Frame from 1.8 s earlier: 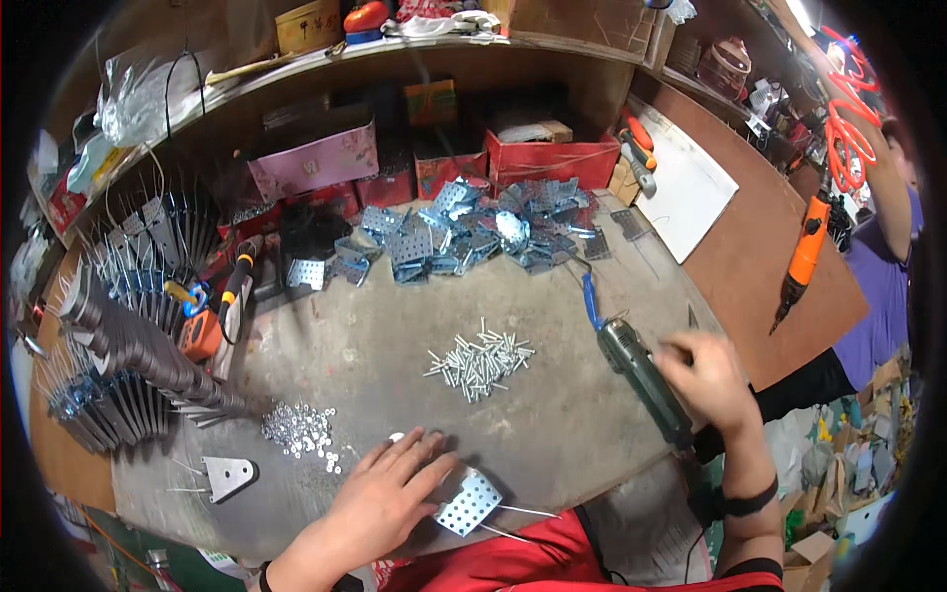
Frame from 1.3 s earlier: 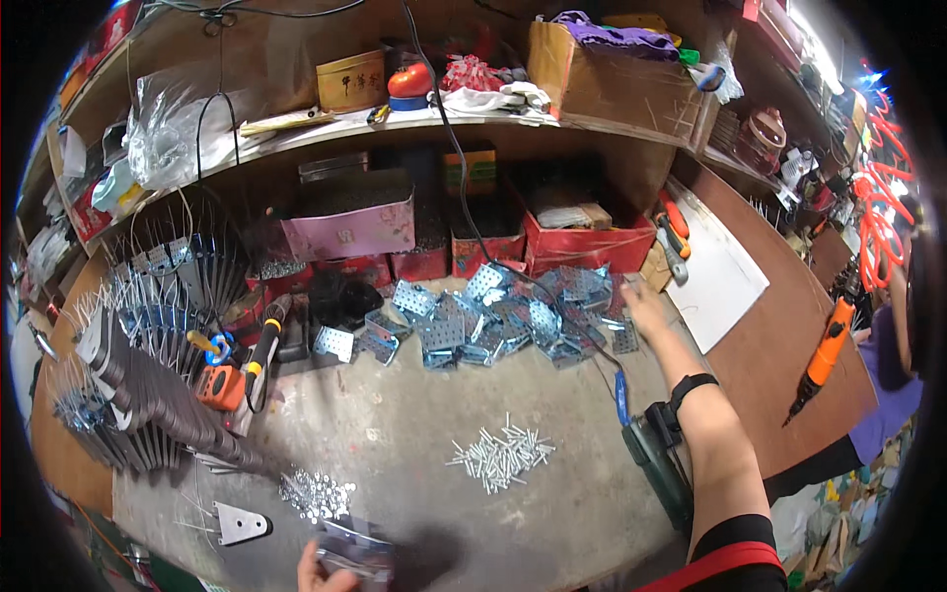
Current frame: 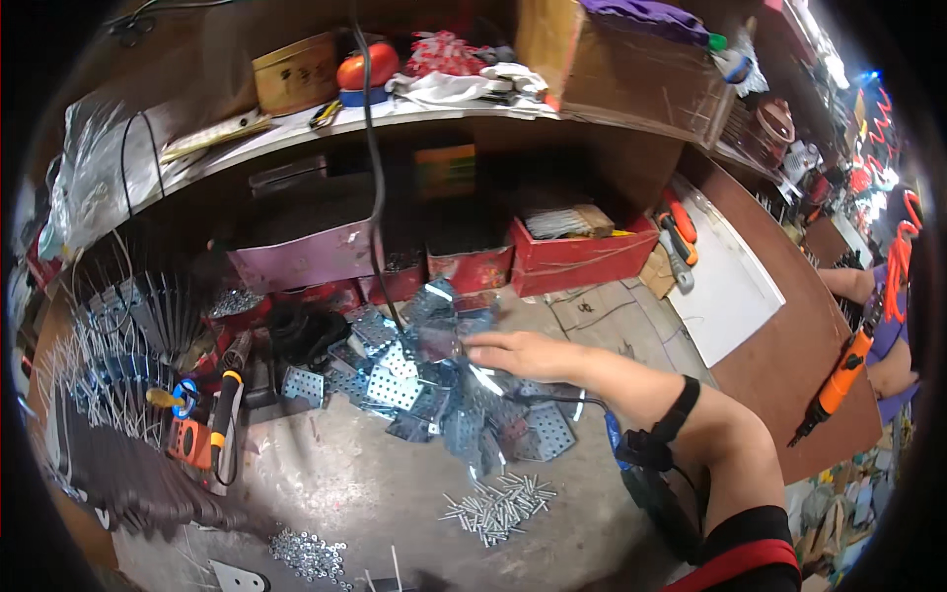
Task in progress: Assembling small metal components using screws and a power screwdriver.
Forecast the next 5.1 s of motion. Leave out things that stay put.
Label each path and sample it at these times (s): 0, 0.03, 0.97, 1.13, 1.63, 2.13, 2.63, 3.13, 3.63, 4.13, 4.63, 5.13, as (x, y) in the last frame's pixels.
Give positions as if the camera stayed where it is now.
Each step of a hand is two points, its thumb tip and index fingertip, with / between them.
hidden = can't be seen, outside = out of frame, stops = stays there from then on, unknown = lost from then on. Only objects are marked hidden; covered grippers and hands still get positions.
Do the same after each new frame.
triangular wired plate with brackets attached: hidden hidden hidden hidden outside outside (102, 547) (109, 512) (102, 520) hidden hidden hidden
triangular metal plate with white wires: (237, 577) (237, 577) (237, 577) (237, 577) (237, 577) (237, 577) (237, 577) (237, 577) (249, 577) outside outside outside
perforated metal bracket: hidden hidden hidden hidden hidden (489, 573) outside outside outside outside outside outside
left hand: outside outside outside outside outside outside (126, 551)/(91, 533) (134, 516)/(94, 500) outside/(228, 565) outside outside outside/(401, 583)
right hand: (474, 357)/(472, 336) (472, 355)/(469, 336) (455, 228)/(458, 219) (445, 218)/(447, 209) (500, 191)/(506, 187) (517, 559)/(485, 552) outside outside outside outside outside (511, 525)/(515, 515)

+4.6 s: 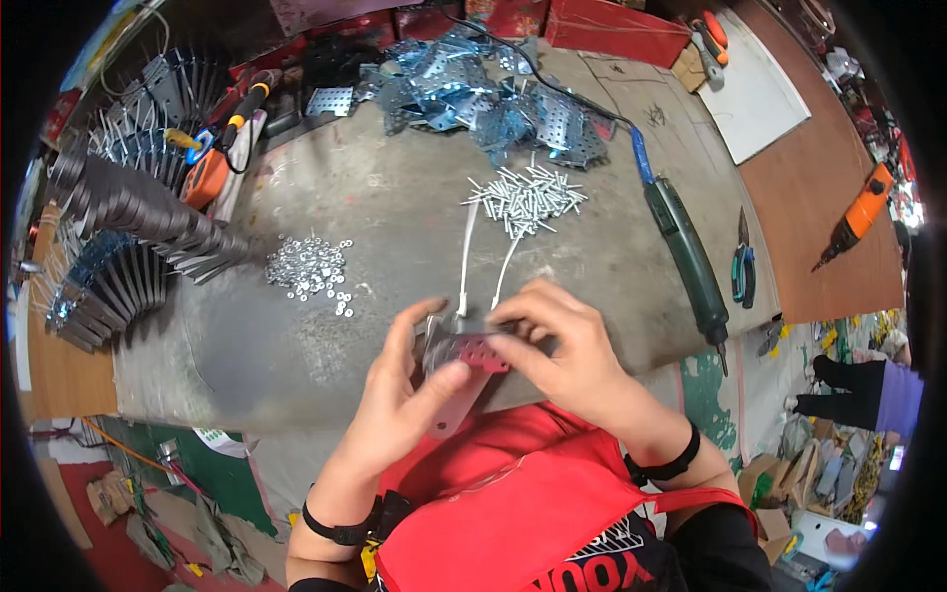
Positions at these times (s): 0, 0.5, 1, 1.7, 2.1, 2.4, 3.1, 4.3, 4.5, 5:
triangular metal plate with white wires: (459, 382) (437, 359) (423, 363) (440, 360) (455, 370) (457, 373) (434, 347) (470, 334) (472, 332) (483, 332)
perforated metal bracket: (471, 349) (434, 315) (418, 308) (434, 302) (437, 295) (448, 294) (427, 280) (465, 294) (473, 295) (480, 290)
perforated metal bracket: hidden hidden hidden hidden hidden hidden hidden (427, 330) (408, 312) (424, 303)
small silver screw: hidden hidden (525, 255) (474, 309) hidden hidden hidden hidden hidden hidden
left hand: (460, 367)/(444, 312) (430, 327)/(410, 283) (411, 323)/(385, 277) (424, 325)/(412, 296) (438, 326)/(437, 305) (445, 328)/(447, 312) (435, 340)/(418, 287) (408, 338)/(417, 313) (388, 314)/(393, 289) (399, 300)/(395, 288)
right hand: (501, 343)/(500, 319) (538, 238)/(544, 226) (530, 267)/(538, 255) (477, 319)/(482, 308) (446, 326)/(431, 312) (454, 327)/(440, 310) (451, 383)/(439, 299) (464, 363)/(486, 283) (466, 361)/(489, 285) (471, 359)/(496, 285)

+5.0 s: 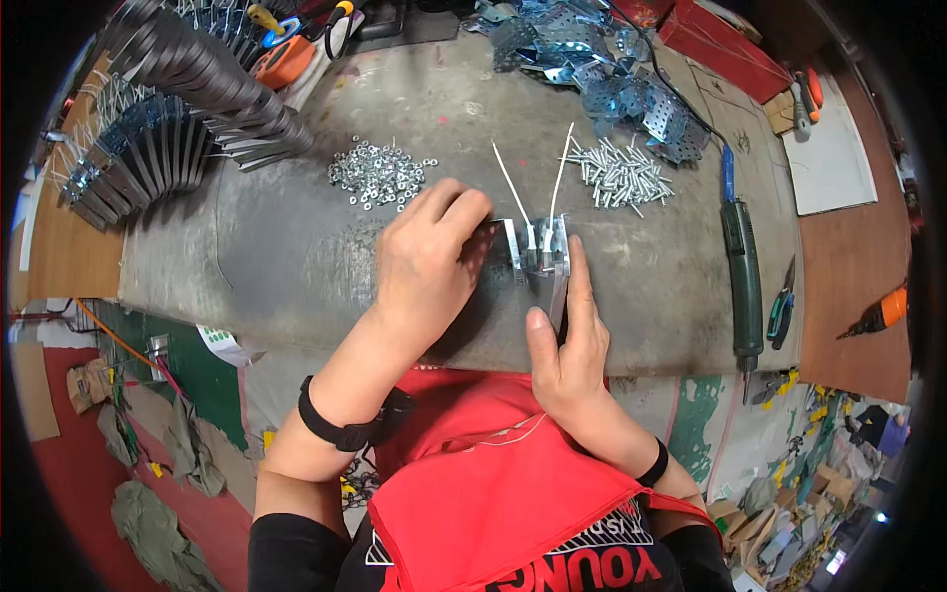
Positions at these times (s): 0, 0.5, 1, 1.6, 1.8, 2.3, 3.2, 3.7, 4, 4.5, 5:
green electric screwdriver: (743, 280) (743, 280) (743, 280) (743, 280) (743, 280) (743, 280) (753, 298) (677, 275) stops
triangular metal plate with white wires: (550, 289) (557, 289) (553, 288) (548, 288) (531, 284) (535, 321) stops
perforated metal bracket: (561, 246) (563, 243) (558, 243) (558, 245) (539, 245) hidden hidden (541, 258) stops
perforated metal bracket: (500, 243) (523, 237) (522, 237) (527, 241) (521, 242) hidden hidden (528, 251) stops
left hand: (473, 233)/(477, 219) (489, 224)/(486, 210) (490, 227)/(487, 222) (499, 228)/(493, 212) (520, 301)/(510, 256) (484, 301)/(468, 251) (492, 317)/(488, 269) (524, 324)/(510, 274) (529, 327)/(517, 276) (410, 253)/(406, 231) (398, 281)/(407, 251)
right hand: (533, 313)/(577, 245) (531, 314)/(575, 245) (531, 316)/(576, 244) (526, 316)/(571, 244) (509, 322)/(559, 245) (514, 360)/(554, 265) (780, 271)/(746, 239) (738, 255)/(709, 240) (737, 254)/(711, 238) (734, 253)/(706, 228) (730, 250)/(704, 226)

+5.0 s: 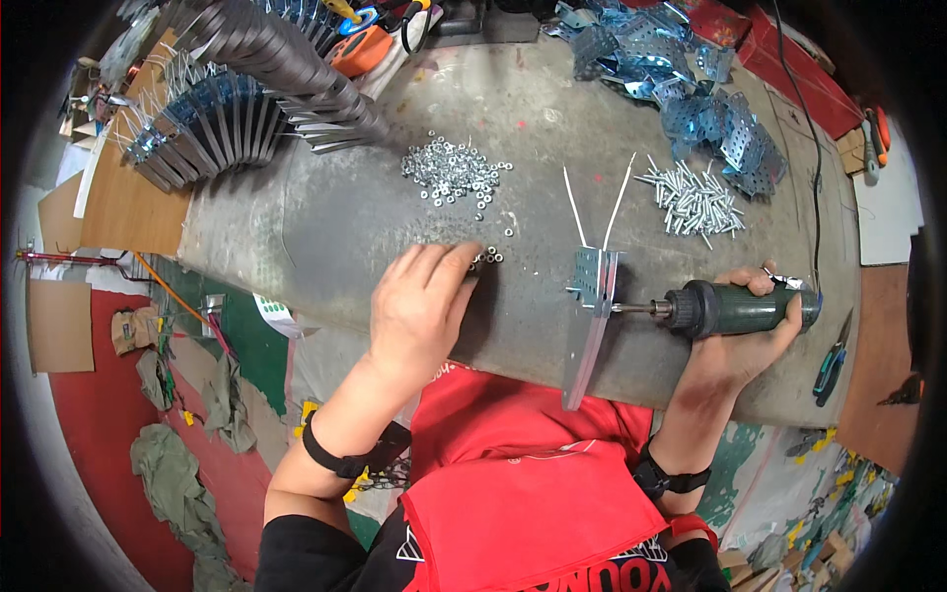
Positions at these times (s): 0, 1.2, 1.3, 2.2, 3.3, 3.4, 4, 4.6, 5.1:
triangular metal plate with white wires: (589, 334) (589, 334) (589, 334) (589, 334) (589, 334) (589, 334) (589, 334) (588, 338) (572, 343)
perforated metal bracket: (611, 278) (611, 278) (611, 278) (611, 278) (611, 278) (611, 278) (611, 278) (606, 280) (586, 280)
perforated metal bracket: (587, 275) (587, 275) (587, 275) (587, 275) (587, 275) (587, 275) (587, 275) (591, 275) (564, 278)
left hand: (463, 280)/(475, 252) (566, 313)/(564, 299) (566, 312)/(564, 297) (562, 316)/(560, 299) (564, 316)/(562, 302) (564, 316)/(562, 302) (553, 316)/(559, 303) (568, 315)/(559, 309) (570, 335)/(545, 287)
right hand: (792, 296)/(771, 267) (797, 298)/(775, 276) (796, 300)/(774, 278) (795, 296)/(772, 272) (795, 297)/(771, 270) (795, 298)/(771, 271) (797, 302)/(773, 278) (807, 320)/(788, 291) (800, 309)/(774, 282)

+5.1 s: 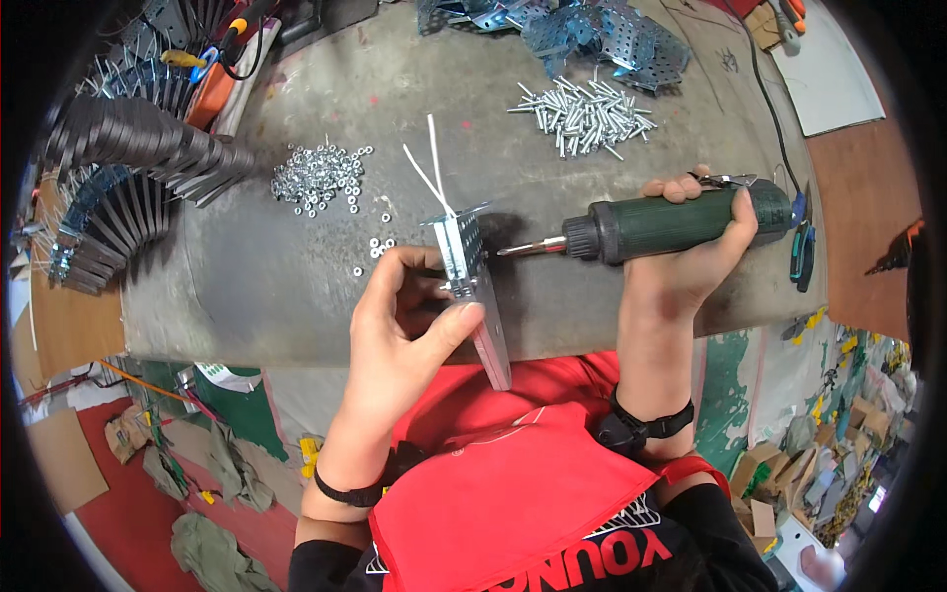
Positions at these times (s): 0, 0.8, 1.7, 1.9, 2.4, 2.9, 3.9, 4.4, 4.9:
green electric screwdriver: (673, 223) (665, 217) (671, 219) (665, 210) (657, 211) (666, 202) (674, 208) (690, 193) (721, 203)
triangular metal plate with white wires: (481, 314) (478, 310) (473, 253) (473, 253) (419, 261) (427, 252) (443, 233) (469, 233) hidden
perforated metal bracket: (472, 240) (470, 237) (514, 305) (514, 305) hidden hidden hidden hidden hidden
perforated metal bracket: (448, 246) (450, 244) (493, 311) (493, 311) hidden hidden hidden hidden hidden
left hand: (479, 304)/(440, 261) (477, 304)/(448, 254) (358, 278)/(352, 266) (424, 295)/(417, 287) (381, 295)/(377, 286) (409, 289)/(401, 294) (395, 283)/(393, 281) (417, 292)/(458, 249) (295, 271)/(296, 243)
right hand: (748, 196)/(708, 174) (739, 187)/(697, 174) (735, 188)/(692, 161) (727, 181)/(687, 156) (696, 184)/(649, 170) (700, 185)/(650, 168) (700, 185)/(649, 163) (714, 163)/(662, 137) (738, 167)/(705, 156)

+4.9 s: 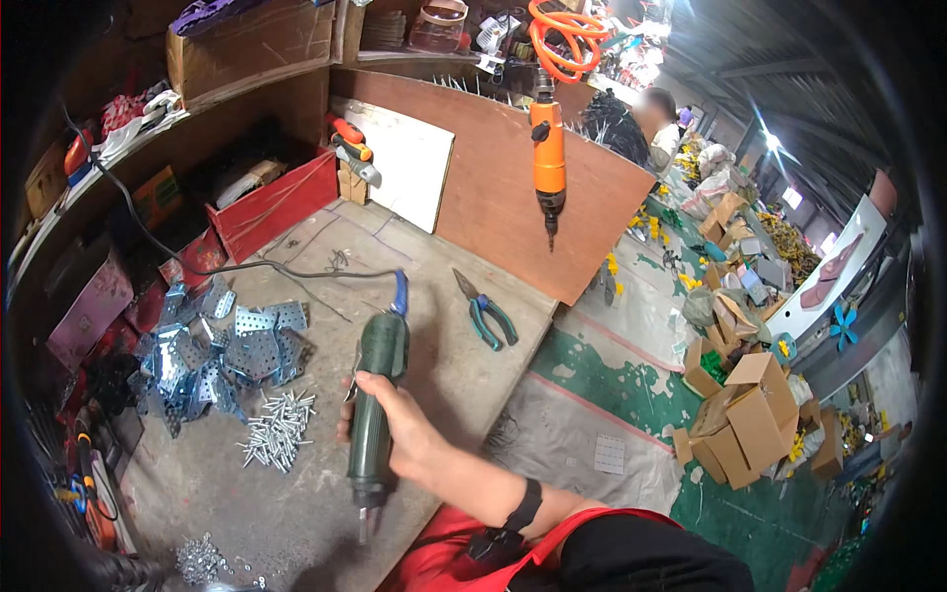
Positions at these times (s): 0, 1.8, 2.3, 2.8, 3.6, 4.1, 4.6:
green electric screwdriver: (376, 407) hidden (423, 332) stops
triangular metal plate with white wires: hidden hidden hidden hidden outside outside (320, 580)
perforated metal bracket: hidden (338, 376) (339, 507) (345, 559) (307, 569) (300, 571) (292, 551)
right hand: (361, 377)/(350, 385) (336, 368)/(311, 334) (330, 486)/(330, 473) (332, 546)/(324, 533) (328, 560)/(318, 549) (317, 490)/(305, 467) (323, 410)/(324, 400)

